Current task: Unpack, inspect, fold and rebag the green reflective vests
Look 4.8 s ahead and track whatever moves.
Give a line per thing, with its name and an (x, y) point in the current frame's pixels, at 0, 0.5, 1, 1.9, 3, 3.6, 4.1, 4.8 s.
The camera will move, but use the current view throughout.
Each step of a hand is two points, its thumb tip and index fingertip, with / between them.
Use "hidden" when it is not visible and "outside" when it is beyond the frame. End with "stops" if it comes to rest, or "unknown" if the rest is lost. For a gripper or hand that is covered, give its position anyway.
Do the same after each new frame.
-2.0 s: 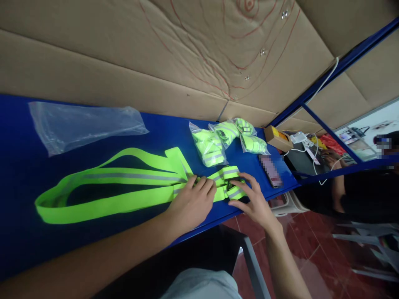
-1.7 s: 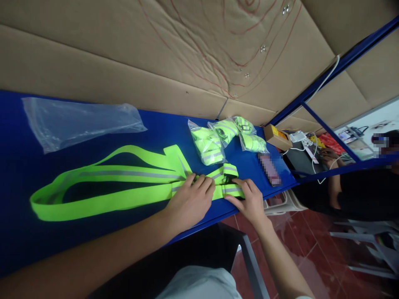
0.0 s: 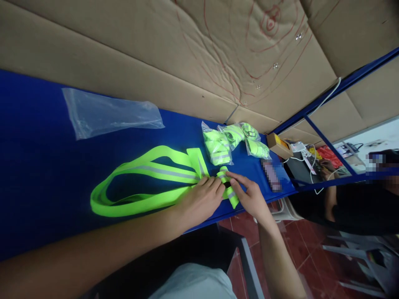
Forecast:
green reflective strap vest: (175, 181) (179, 178) (221, 185) (222, 182) (235, 179) (220, 185) (221, 189) (210, 189)
left hand: (221, 196)/(220, 190) (221, 200)/(227, 174) (217, 194)/(218, 176) (218, 194)/(222, 180) (217, 195)/(228, 184) (223, 206)/(223, 194) (205, 218)/(221, 211) (184, 232)/(197, 226)
right hand: (231, 182)/(225, 172) (227, 187)/(231, 177) (254, 181)/(257, 177) unknown

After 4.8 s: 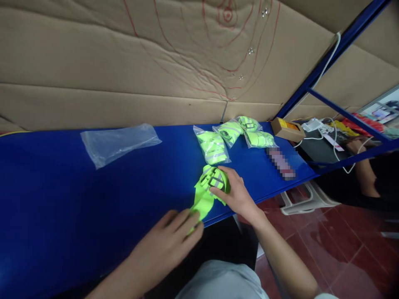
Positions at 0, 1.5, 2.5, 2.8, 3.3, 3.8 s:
green reflective strap vest: (209, 189) (219, 188) (219, 198) (222, 190) (199, 190) (198, 193)
left hand: (187, 231)/(200, 225) (208, 192)/(207, 190) (212, 199)/(209, 183) (204, 205)/(204, 192) (210, 222)/(208, 207) (195, 244)/(211, 227)
right hand: (211, 188)/(217, 168) (234, 178)/(235, 168) (222, 199)/(228, 173) (228, 184)/(233, 168) (208, 193)/(196, 185) (195, 206)/(183, 193)

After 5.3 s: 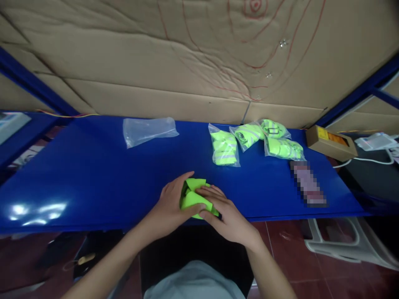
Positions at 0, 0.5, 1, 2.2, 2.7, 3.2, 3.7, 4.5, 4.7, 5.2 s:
green reflective strap vest: (196, 198) (195, 202) (197, 174) hidden (211, 147) (203, 163) (201, 158) (199, 161) (195, 165) (174, 152)
empty clear plastic bag: (148, 130) (148, 130) (148, 130) (108, 103) (180, 133) (171, 130) (160, 129) (176, 135) stops
left hand: (202, 201)/(194, 176) (199, 206)/(195, 185) (200, 180)/(200, 166) (119, 120)/(126, 110) (179, 158)/(186, 154) (176, 146)/(179, 137) (173, 141)/(178, 137) (190, 172)/(189, 139) (196, 183)/(195, 144) (171, 140)/(171, 140)
right hand: (200, 216)/(194, 194) (197, 218)/(197, 184) (198, 185)/(206, 149) unknown

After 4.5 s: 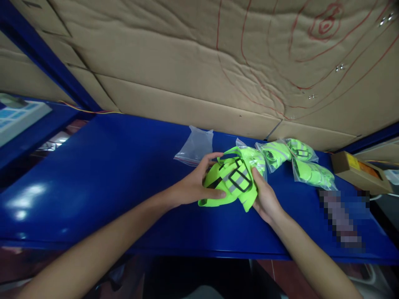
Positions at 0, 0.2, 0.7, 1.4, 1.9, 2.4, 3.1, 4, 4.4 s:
green reflective strap vest: (231, 181) (228, 186) (209, 171) (192, 155) (224, 180) (221, 187) (216, 178) (221, 186) (222, 185)
left hand: (228, 198)/(224, 157) (231, 210)/(229, 163) (210, 158)/(205, 156) (189, 137)/(186, 135) (228, 190)/(222, 161) (222, 191)/(228, 170) (222, 172)/(215, 158) (225, 186)/(220, 167) (221, 193)/(228, 169)
right hand: (251, 167)/(242, 164) (245, 173)/(236, 166) (240, 180)/(237, 165) (241, 180)/(242, 164) (244, 178)/(245, 174) (248, 170)/(233, 172) (227, 196)/(223, 182) (237, 183)/(241, 162) (246, 184)/(248, 178)

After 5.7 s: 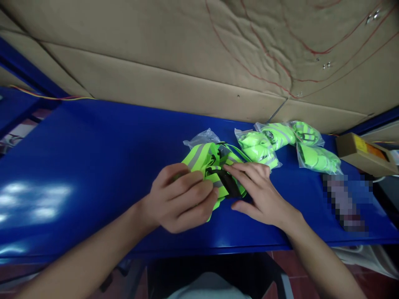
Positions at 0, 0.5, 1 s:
green reflective strap vest: (213, 170) (218, 177) (223, 175)
left hand: (213, 190)/(212, 199) (214, 189)/(221, 184) (223, 194)/(233, 158)
right hand: (229, 204)/(226, 170) (228, 202)/(232, 178) (230, 192)/(235, 175)

